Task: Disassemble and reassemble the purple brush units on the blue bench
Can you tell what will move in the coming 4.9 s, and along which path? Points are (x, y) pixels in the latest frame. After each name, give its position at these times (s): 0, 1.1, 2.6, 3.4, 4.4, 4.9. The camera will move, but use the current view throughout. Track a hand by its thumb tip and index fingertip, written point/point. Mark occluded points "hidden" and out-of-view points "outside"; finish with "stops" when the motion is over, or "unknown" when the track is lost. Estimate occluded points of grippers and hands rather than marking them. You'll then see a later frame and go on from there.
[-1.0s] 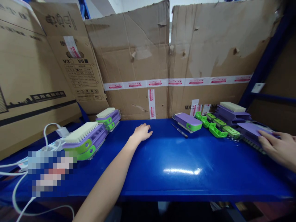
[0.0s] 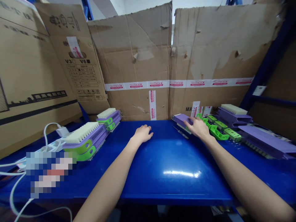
purple brush body: (184, 122) (163, 127) (166, 126) (168, 125) (168, 126) (167, 120)
clear plastic cap: hidden hidden (156, 127) (152, 127) (151, 128) (144, 130)
small white roller: hidden hidden hidden (156, 125) (156, 126) (159, 114)
left hand: (153, 133)/(151, 130) (154, 130)/(157, 116) (157, 131)/(164, 117) (155, 132)/(153, 124) (155, 134)/(153, 124) (165, 128)/(157, 119)
right hand: (184, 121)/(188, 119) (170, 134)/(164, 123) (175, 130)/(166, 118) (177, 130)/(169, 116) (176, 131)/(169, 117) (167, 131)/(173, 112)

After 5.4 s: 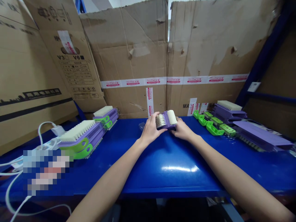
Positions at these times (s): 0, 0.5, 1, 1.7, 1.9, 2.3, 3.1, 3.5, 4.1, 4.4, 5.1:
purple brush body: (165, 120) (157, 124) (155, 122) (152, 123) (153, 123) (152, 123) (151, 124) (156, 124) (158, 125) (156, 125) (156, 117)
clear plastic cap: (142, 127) (142, 127) (142, 127) (142, 127) (142, 127) (142, 127) (142, 127) (142, 127) (142, 127) (140, 129) (135, 133)
small white roller: (172, 117) (166, 123) (165, 122) (165, 122) (166, 121) (165, 121) (166, 123) (171, 124) (173, 117) (170, 116) (168, 121)
left hand: (165, 129)/(160, 113) (158, 130)/(161, 117) (162, 130)/(160, 121) (166, 120)/(165, 117) (166, 121)/(165, 117) (166, 121)/(166, 117) (170, 121)/(166, 118) (174, 122)/(171, 120) (174, 116)/(172, 113) (158, 130)/(158, 119) (145, 133)/(138, 116)
right hand: (173, 129)/(169, 119) (178, 125)/(174, 124) (176, 122)/(172, 121) (175, 123)/(171, 121) (175, 123)/(171, 122) (174, 127)/(170, 122) (179, 126)/(177, 120) (178, 128)/(177, 125) (172, 121)/(175, 109) (170, 120)/(170, 112) (166, 124)/(168, 113)

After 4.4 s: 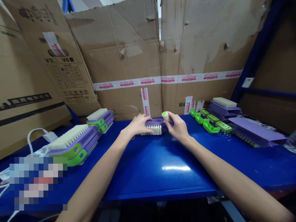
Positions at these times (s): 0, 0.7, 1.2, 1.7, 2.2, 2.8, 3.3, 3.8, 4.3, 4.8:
purple brush body: (152, 126) (151, 118) stops
clear plastic cap: (130, 133) (131, 136) (147, 132) (156, 132) (154, 132) (156, 130) (155, 132) (157, 130) stops
small white roller: (165, 116) (164, 122) (162, 123) (161, 126) (162, 126) (160, 127) (159, 132) (157, 129) (157, 129) (158, 132)
left hand: (154, 131)/(153, 120) (142, 135)/(133, 118) (153, 140)/(150, 126) (162, 140)/(157, 121) (157, 142)/(155, 122) (153, 136)/(156, 123) (154, 137)/(156, 123) (155, 134)/(156, 125) (153, 132)/(156, 125) (153, 133)/(159, 131)
right hand: (166, 121)/(166, 112) (161, 125)/(164, 113) (161, 128)/(159, 120) (160, 130)/(157, 126) (161, 129)/(158, 123) (161, 130)/(159, 121) (160, 132)/(156, 127) (172, 122)/(171, 118) (166, 129)/(163, 121) (162, 134)/(158, 123)

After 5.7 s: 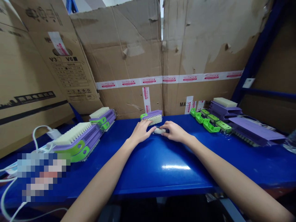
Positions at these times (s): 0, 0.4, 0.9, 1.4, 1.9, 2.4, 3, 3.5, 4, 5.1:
purple brush body: (153, 117) (153, 117) (153, 117) (153, 117) (153, 117) (153, 117) (153, 117) (157, 119) stops
clear plastic cap: (159, 131) (157, 141) (220, 155) (249, 147) (243, 143) (240, 141) stops
small white roller: (159, 131) (157, 141) (220, 155) (248, 146) (242, 143) (239, 139) stops
green end cap with holes: (143, 117) (143, 117) (143, 117) (143, 117) (143, 117) (143, 117) (144, 116) (148, 119) (150, 125) (144, 128)
left hand: (155, 127)/(154, 122) (149, 123)/(148, 119) (148, 123)/(148, 119) (148, 124)/(148, 121) (148, 124)/(148, 122) (148, 124)/(148, 121) (147, 126)/(146, 116) (147, 127)/(148, 115) (146, 128)/(151, 119) (151, 130)/(149, 114)
right hand: (162, 134)/(159, 129) (162, 146)/(159, 143) (225, 164)/(222, 156) (243, 148)/(248, 147) (240, 145)/(246, 142) (246, 144)/(247, 144) (238, 136)/(242, 132) (168, 122)/(167, 116) (156, 128)/(157, 116) (157, 129)/(158, 114)

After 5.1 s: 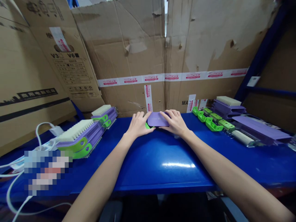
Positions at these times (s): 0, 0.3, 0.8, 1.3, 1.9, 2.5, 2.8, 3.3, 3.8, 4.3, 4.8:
purple brush body: (159, 120) (161, 118) (160, 118) (161, 117) (162, 120) (166, 122) stops
small flat green plate: hidden hidden hidden hidden (154, 110) (163, 115) (166, 112) (161, 111) (177, 106) (238, 128) (240, 131)
thin wire spring: hidden hidden hidden hidden (141, 108) (152, 113) (157, 113) (149, 112) (139, 109) stops
left hand: (153, 128)/(151, 112) (146, 129)/(147, 120) (150, 122)/(152, 118) (152, 121)/(151, 120) (135, 108)/(134, 109) (143, 111)/(141, 111) (155, 118)/(152, 112) (147, 110)/(148, 115) (145, 110)/(146, 115) stops
right hand: (159, 128)/(160, 112) (161, 126)/(162, 110) (159, 127)/(161, 110) (160, 124)/(163, 108) (159, 123)/(165, 113) (162, 114)/(162, 106) (164, 110)/(165, 106) (160, 116)/(159, 106) (175, 112)/(176, 102) (230, 130)/(233, 128) (234, 135)/(238, 135)

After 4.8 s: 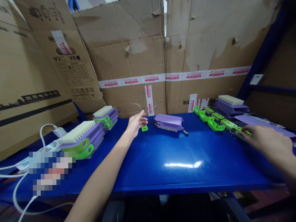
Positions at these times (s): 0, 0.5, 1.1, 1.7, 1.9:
thin wire spring: (140, 107) (140, 107) (155, 113) (174, 137) (178, 143)
left hand: (145, 110)/(145, 115) (144, 110)/(145, 115) (151, 115)/(150, 115) (172, 139)/(171, 133) (172, 138)/(171, 134)
right hand: (237, 135)/(241, 135) (237, 134)/(243, 138) (223, 129)/(226, 124) (183, 146)/(178, 134) (183, 149)/(178, 138)

